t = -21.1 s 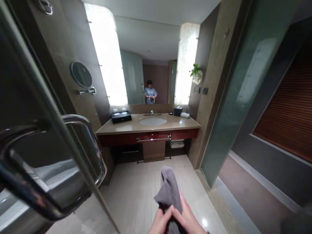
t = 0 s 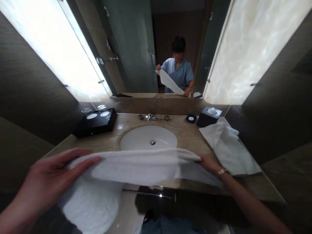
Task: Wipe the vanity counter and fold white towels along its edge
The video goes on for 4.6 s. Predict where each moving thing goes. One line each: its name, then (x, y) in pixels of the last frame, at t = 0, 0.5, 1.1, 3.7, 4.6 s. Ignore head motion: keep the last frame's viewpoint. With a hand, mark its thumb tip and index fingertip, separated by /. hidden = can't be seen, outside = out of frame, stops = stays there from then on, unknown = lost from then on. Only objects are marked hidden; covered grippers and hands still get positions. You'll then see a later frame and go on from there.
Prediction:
white towel: (132, 169) (140, 167) (136, 166) (138, 164) outside
left hand: (94, 156)/(90, 153) (131, 180)/(135, 169) (108, 174)/(112, 174) (98, 156)/(94, 151) outside
right hand: (195, 161)/(194, 161) (199, 179)/(191, 172) (198, 183)/(195, 179) (174, 155)/(178, 152) (118, 214)/(127, 209)

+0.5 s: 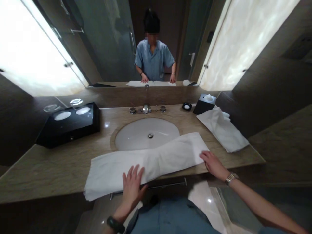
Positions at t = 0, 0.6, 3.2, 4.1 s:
white towel: (148, 164) (145, 164) (148, 161) outside
left hand: (141, 179)/(142, 167) (112, 180)/(116, 179) (93, 164)/(84, 160) outside
right hand: (206, 160)/(197, 156) (208, 164)/(203, 161) (183, 144)/(185, 141) (169, 225)/(167, 212)

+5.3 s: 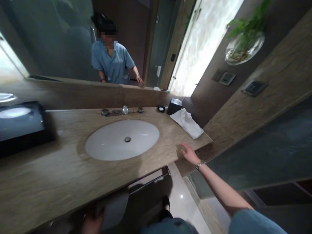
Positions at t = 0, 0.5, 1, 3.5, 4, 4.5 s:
white towel: (188, 123) (186, 137) (185, 137) (158, 154) (159, 163) (163, 151)
right hand: (181, 151)/(179, 146) (185, 153)/(182, 153) (201, 118)/(200, 118) (200, 153)/(196, 155) (212, 147)/(211, 148) (190, 140)/(188, 138)

